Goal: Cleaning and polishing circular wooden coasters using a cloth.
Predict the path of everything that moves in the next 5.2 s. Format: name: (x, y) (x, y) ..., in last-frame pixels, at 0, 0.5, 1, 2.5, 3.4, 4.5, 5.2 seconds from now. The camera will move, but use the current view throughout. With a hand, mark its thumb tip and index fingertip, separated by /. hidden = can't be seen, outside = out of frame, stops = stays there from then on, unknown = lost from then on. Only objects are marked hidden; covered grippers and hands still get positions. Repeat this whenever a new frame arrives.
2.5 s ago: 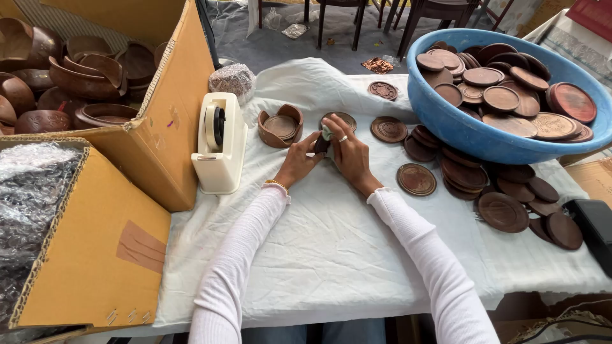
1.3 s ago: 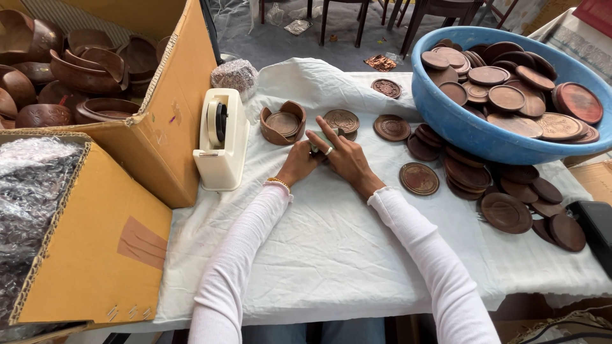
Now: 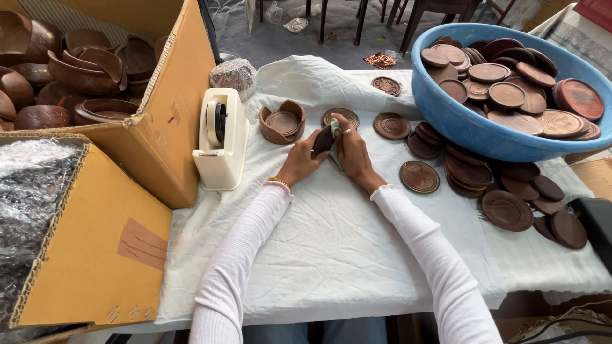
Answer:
light green polishing cloth: (335, 127) (326, 131) (324, 130) (326, 129) (323, 135) (334, 125) (318, 141)
left hand: (329, 154)/(326, 131) (327, 152)/(324, 133) (326, 152)/(323, 130) (329, 156)/(326, 136) (327, 156)/(325, 147) (328, 152)/(326, 137) (322, 153)/(321, 148)
right hand: (336, 131)/(334, 113) (331, 138)/(327, 113) (328, 143)/(316, 119) (331, 142)/(322, 114) (323, 152)/(312, 127) (336, 135)/(337, 107) (321, 144)/(309, 127)

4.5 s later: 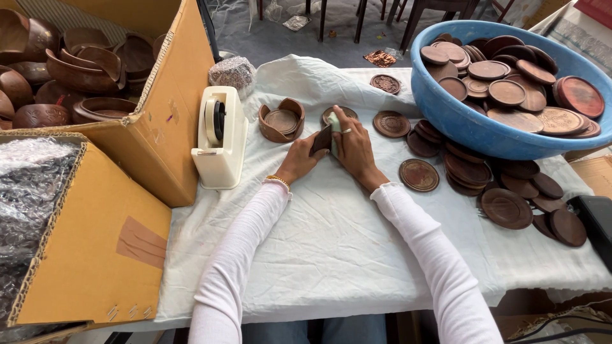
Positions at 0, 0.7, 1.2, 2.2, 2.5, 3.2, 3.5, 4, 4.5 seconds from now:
light green polishing cloth: (334, 124) (318, 140) (331, 126) (330, 125) (317, 136) (324, 134) (324, 128) (318, 136) (332, 125)
left hand: (328, 150)/(325, 136) (322, 152)/(321, 147) (328, 152)/(326, 136) (329, 152)/(327, 140) (324, 154)/(321, 149) (325, 154)/(321, 147) stops
right hand: (336, 134)/(337, 106) (321, 143)/(309, 126) (331, 133)/(331, 111) (330, 135)/(329, 109) (323, 144)/(312, 122) (326, 143)/(318, 123) (324, 138)/(320, 113) (317, 147)/(308, 126) (334, 131)/(332, 113)

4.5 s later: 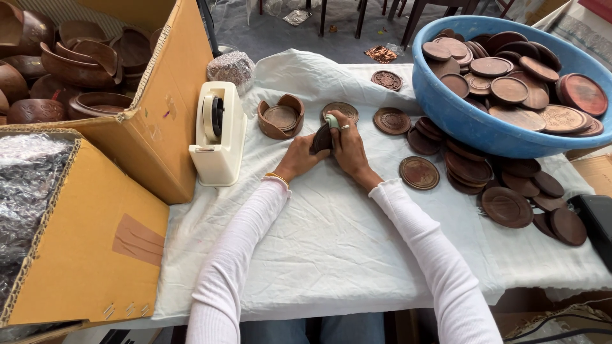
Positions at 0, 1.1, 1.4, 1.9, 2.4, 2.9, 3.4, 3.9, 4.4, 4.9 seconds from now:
light green polishing cloth: (332, 121) (323, 124) (333, 120) (312, 136) (330, 118) (329, 119) (317, 134) (322, 128) (331, 121) (320, 131)
right hand: (334, 128)/(331, 110) (321, 135)/(313, 112) (333, 124)/(333, 110) (315, 141)/(304, 120) (337, 130)/(338, 100) (335, 133)/(334, 101) (321, 143)/(308, 120) (330, 138)/(318, 111) (338, 131)/(334, 108) (322, 138)/(315, 116)

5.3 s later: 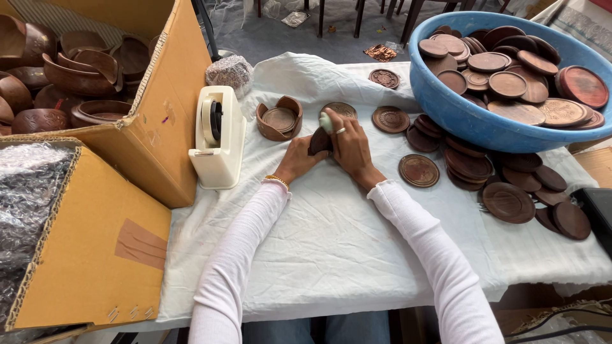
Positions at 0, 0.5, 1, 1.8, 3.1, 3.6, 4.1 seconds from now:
light green polishing cloth: (326, 122) (326, 121) (322, 124) (335, 130) (309, 141) (316, 135) (314, 144)
dark round wooden coaster: (319, 140) (322, 139) (320, 140) (319, 124) (314, 126) stops
left hand: (327, 154)/(323, 145) (331, 150)/(322, 133) (325, 149)/(322, 136) (311, 127)/(310, 118) (302, 125)/(311, 128) (301, 125)/(309, 134) (304, 127)/(307, 136)
right hand: (330, 130)/(328, 108) (334, 131)/(329, 108) (327, 131)/(324, 109) (336, 125)/(337, 112) (318, 151)/(309, 141) (322, 139)/(321, 130) (320, 145)/(317, 137)

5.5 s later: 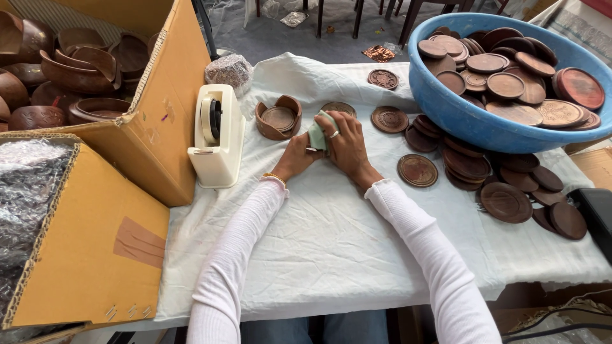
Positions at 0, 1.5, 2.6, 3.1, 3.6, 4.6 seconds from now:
light green polishing cloth: (319, 133) (328, 127) (318, 131) (332, 130) (326, 130) (394, 107)
dark round wooden coaster: (314, 145) (317, 138) (315, 145) (316, 130) (279, 116) (279, 112)
left hand: (324, 154)/(321, 138) (325, 148)/(322, 135) (319, 147)/(319, 136) (311, 133)/(309, 121) (276, 122)/(279, 111) (344, 129)/(336, 116)
right hand: (324, 134)/(318, 115) (334, 124)/(333, 109) (330, 138)/(320, 112) (336, 129)/(338, 116) (333, 131)/(335, 118) (406, 101)/(417, 95)

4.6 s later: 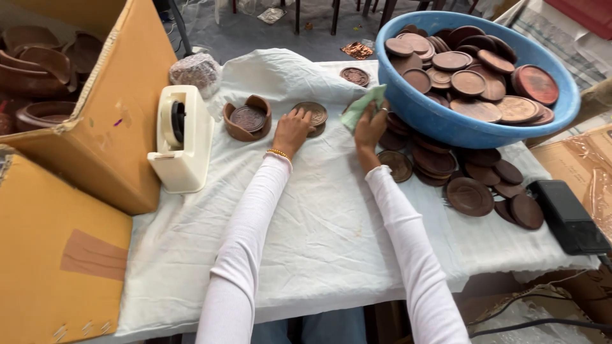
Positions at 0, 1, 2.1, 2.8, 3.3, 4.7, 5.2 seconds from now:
light green polishing cloth: (362, 107) (285, 121) (277, 131) (281, 126) (291, 120) (292, 126) (289, 130)
carved brown wooden coaster: (309, 114) (285, 135) (282, 143) (285, 142) (286, 136) (286, 137) (286, 141)
left hand: (315, 130)/(307, 117) (293, 139)/(289, 129) (295, 147)/(291, 135) (293, 150)/(290, 145) (297, 144)/(287, 125) (297, 146)/(291, 134) (290, 148)/(290, 140)
right hand: (374, 101)/(385, 94) (290, 123)/(280, 105) (283, 134)/(274, 114) (284, 134)/(276, 113) (306, 119)/(300, 101) (303, 126)/(300, 103) (292, 130)/(286, 117)

